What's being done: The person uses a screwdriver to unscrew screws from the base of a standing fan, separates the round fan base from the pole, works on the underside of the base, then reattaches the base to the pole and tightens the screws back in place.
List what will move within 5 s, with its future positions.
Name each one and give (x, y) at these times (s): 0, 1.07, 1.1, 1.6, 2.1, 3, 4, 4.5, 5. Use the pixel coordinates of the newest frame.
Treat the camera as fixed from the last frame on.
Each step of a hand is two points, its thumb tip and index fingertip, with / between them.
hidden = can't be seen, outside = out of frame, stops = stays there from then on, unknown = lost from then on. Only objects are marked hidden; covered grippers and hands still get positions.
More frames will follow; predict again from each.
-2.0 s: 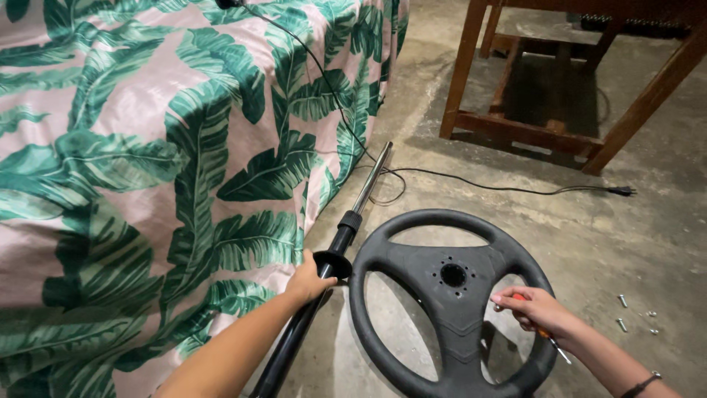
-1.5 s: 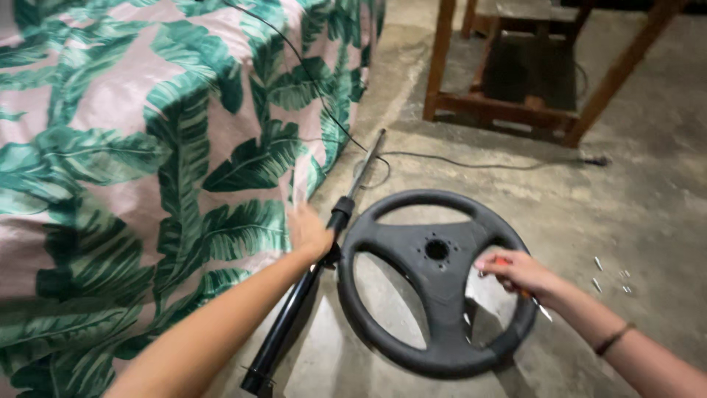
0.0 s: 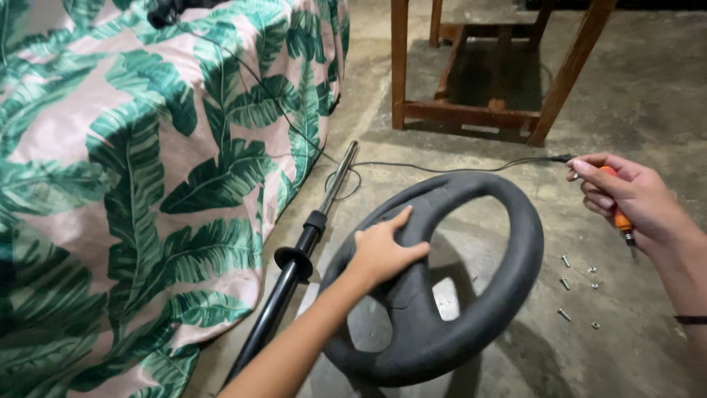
round black fan base: (433, 276) (311, 258) (311, 258) (350, 262) (415, 293) stops
orange-handled screwdriver: (619, 212) hidden hidden hidden (566, 242) (622, 317) (624, 368) (622, 387) (628, 356)
small silver screw: hidden hidden hidden hidden hidden (581, 302) (588, 305) (569, 325) (553, 342)
small silver nut: (573, 175) hidden hidden hidden hidden (595, 304) (583, 338) (579, 349) (585, 348)
left hand: (427, 250)/(407, 206) (284, 222)/(302, 230) (285, 221)/(302, 230) (329, 222)/(336, 220) (446, 280)/(420, 234) (575, 304)/(580, 299) (586, 306)/(591, 322) (541, 347)/(544, 337) (510, 261)/(492, 258)
right hand: (583, 165)/(572, 168) (382, 280)/(380, 272) (379, 280)/(381, 273) (383, 269)/(383, 265) (545, 245)/(548, 239) (586, 311)/(582, 292) (603, 306)/(596, 297) (584, 351)/(587, 348) (632, 290)/(622, 313)

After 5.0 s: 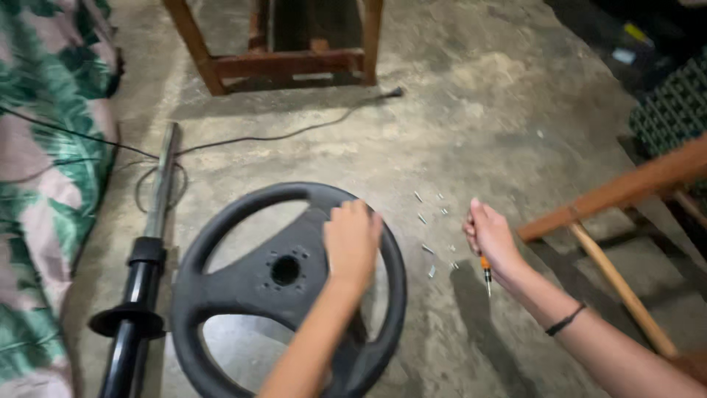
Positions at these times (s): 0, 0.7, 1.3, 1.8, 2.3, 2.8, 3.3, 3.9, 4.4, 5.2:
orange-handled screwdriver: (484, 260) outside hidden hidden hidden hidden hidden hidden hidden hidden
right hand: (475, 205)/(473, 225) outside unknown

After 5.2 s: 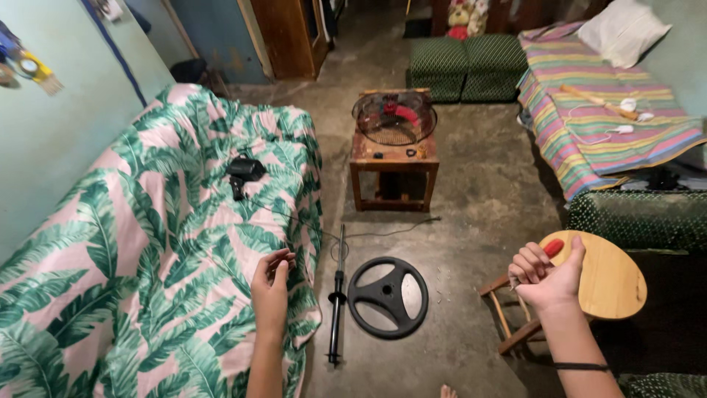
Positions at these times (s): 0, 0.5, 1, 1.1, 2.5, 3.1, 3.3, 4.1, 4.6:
black and chrome fan pole: (338, 292) (338, 292) (338, 292) (338, 292) (338, 292) (344, 291) (345, 285) (349, 244) (380, 226)
orange-handled screwdriver: (541, 256) (518, 223) (444, 217) (437, 217) (403, 261) (386, 285) (394, 280) (418, 252) (409, 252)
left hand: (283, 261)/(286, 252) (325, 236)/(327, 232) (360, 228)/(362, 225) (363, 230)/(364, 227) (323, 314)/(318, 310) (341, 323)/(331, 326) (340, 317)/(333, 320) (359, 261)/(358, 264) (391, 247)/(388, 246)
right hand: (579, 235)/(549, 266) (526, 204)/(522, 225) (450, 201)/(449, 218) (442, 203)/(442, 219) (396, 253)/(389, 253) (378, 277)/(364, 284) (388, 271)/(376, 274) (407, 248)/(402, 257) (394, 259)/(393, 244)

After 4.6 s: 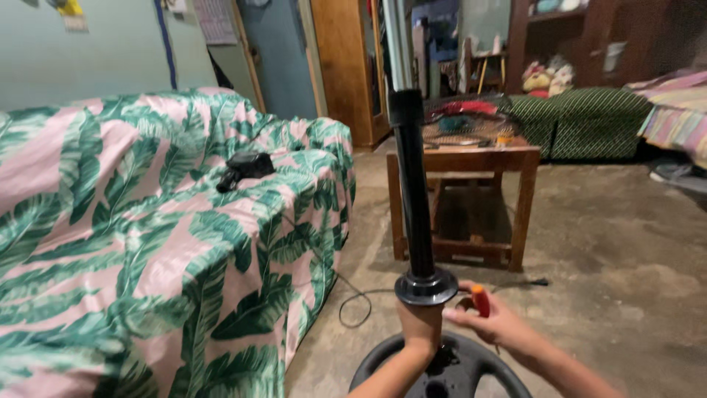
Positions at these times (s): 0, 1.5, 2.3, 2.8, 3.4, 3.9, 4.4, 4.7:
black and chrome fan pole: (416, 210) (464, 135) (479, 255) (450, 269) (447, 278) (437, 289) stops
orange-handled screwdriver: (482, 304) (488, 198) (515, 251) (486, 256) (486, 274) (472, 284) (502, 382) outside
left hand: (442, 287)/(435, 283) (456, 206)/(435, 178) (475, 310)/(457, 285) (458, 332)/(437, 288) (458, 347)/(445, 304) (453, 359)/(439, 312) (453, 368)/(447, 351) (451, 370)/(444, 350)
right hand: (449, 313)/(447, 288) (456, 205)/(453, 204) (488, 231)/(477, 232) (459, 248)/(448, 248) (459, 269)/(451, 268) (445, 278)/(444, 281) (481, 379)/(493, 384) outside

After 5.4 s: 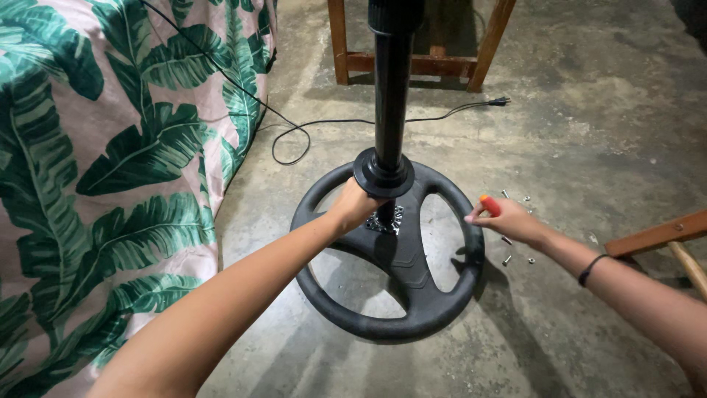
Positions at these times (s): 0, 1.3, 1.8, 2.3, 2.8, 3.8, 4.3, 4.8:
orange-handled screwdriver: (490, 208) (473, 201) (499, 263) (448, 216) (416, 226) (410, 237) (411, 226) (423, 219)
small silver screw: (507, 260) (507, 260) (468, 250) (429, 240) (392, 230) hidden hidden hidden
left hand: (390, 197)/(388, 184) (407, 150)/(400, 137) (413, 154)/(405, 139) (415, 155)/(409, 139) (418, 154)/(408, 143) (377, 220)/(367, 214) (385, 277)/(389, 228) (377, 266)/(389, 239)
right hand: (468, 220)/(472, 220) (465, 204)/(460, 201) (514, 260)/(499, 256) (430, 224)/(430, 214) (401, 232)/(403, 223) (409, 244)/(402, 234) (408, 238)/(408, 230) (403, 233)/(412, 217)

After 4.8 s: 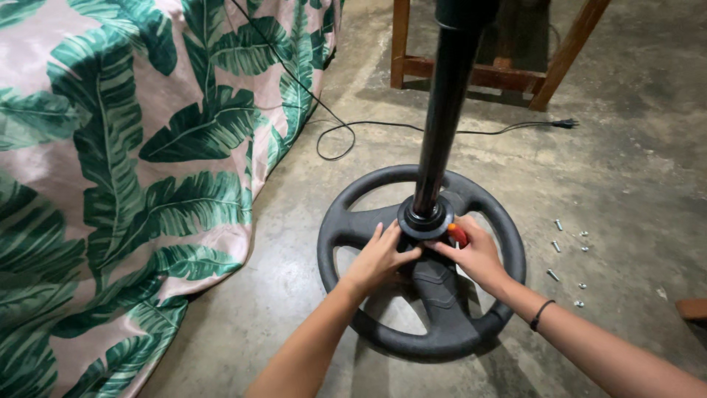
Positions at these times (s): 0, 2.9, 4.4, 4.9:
round black fan base: (421, 258) (510, 157) outside outside
black and chrome fan pole: (442, 122) (385, 103) hidden outside
orange-handled screwdriver: (458, 234) outside outside hidden
left hand: (402, 275)/(419, 249) (442, 155)/(461, 153) outside outside
right hand: (436, 245)/(447, 231) outside outside unknown

